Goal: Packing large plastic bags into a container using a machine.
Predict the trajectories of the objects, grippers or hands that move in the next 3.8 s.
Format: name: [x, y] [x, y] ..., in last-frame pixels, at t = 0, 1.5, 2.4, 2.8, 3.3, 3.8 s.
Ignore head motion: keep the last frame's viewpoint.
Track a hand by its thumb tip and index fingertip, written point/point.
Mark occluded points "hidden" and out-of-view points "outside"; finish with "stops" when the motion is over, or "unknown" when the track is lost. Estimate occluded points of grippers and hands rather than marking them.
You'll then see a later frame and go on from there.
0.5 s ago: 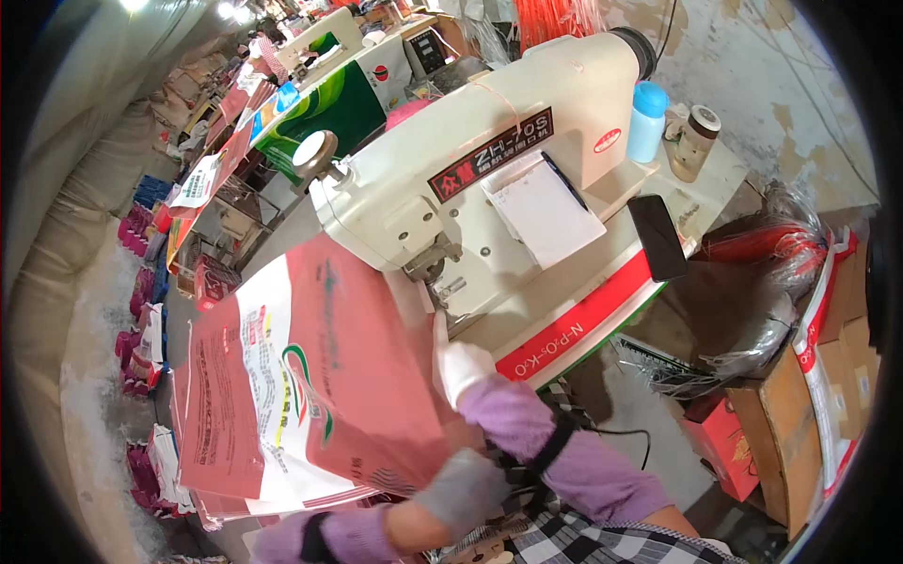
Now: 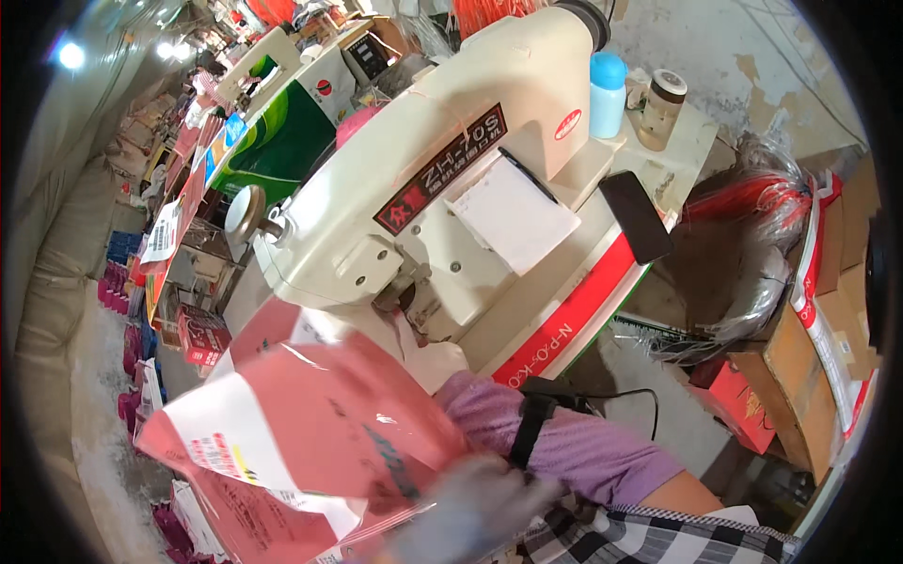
red and white printed plastic bag: [310, 444] [291, 469] outside outside stops
red and white printed plastic bag: [268, 331] [268, 331] [268, 331] [268, 331] [268, 440] [262, 444]
left hand: [503, 501]/[521, 474] outside outside [297, 521]/[284, 529] [402, 420]/[395, 413] [374, 434]/[375, 430]
right hand: [413, 358]/[404, 321] [340, 402]/[321, 367] [454, 527]/[434, 517] [426, 466]/[398, 461] [457, 475]/[441, 476] [382, 448]/[405, 443]

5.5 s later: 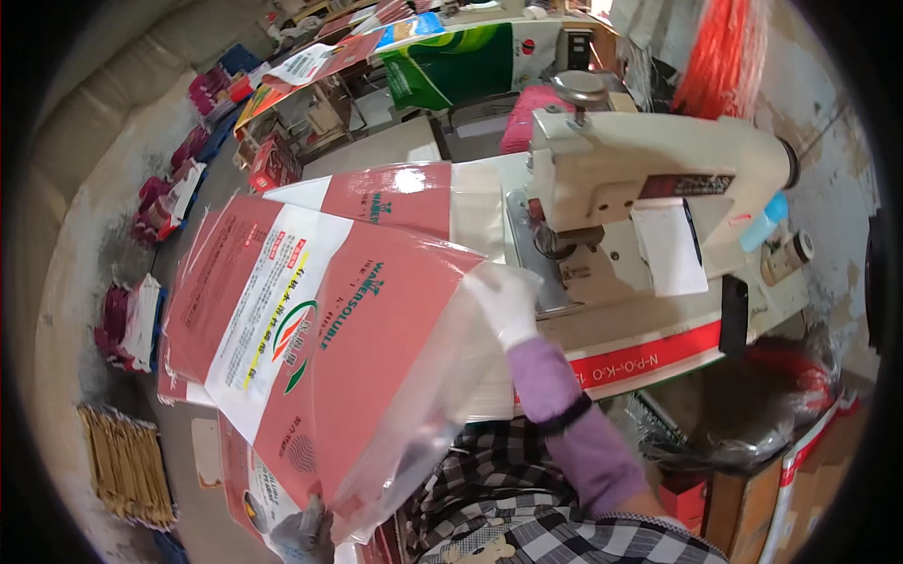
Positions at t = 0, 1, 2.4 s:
red and white printed plastic bag: [325, 345] [297, 344] [383, 293]
left hand: [325, 516]/[323, 509] [207, 238]/[210, 223] [460, 449]/[467, 438]
right hand: [472, 285]/[483, 266] [424, 432]/[423, 413] [497, 353]/[485, 338]

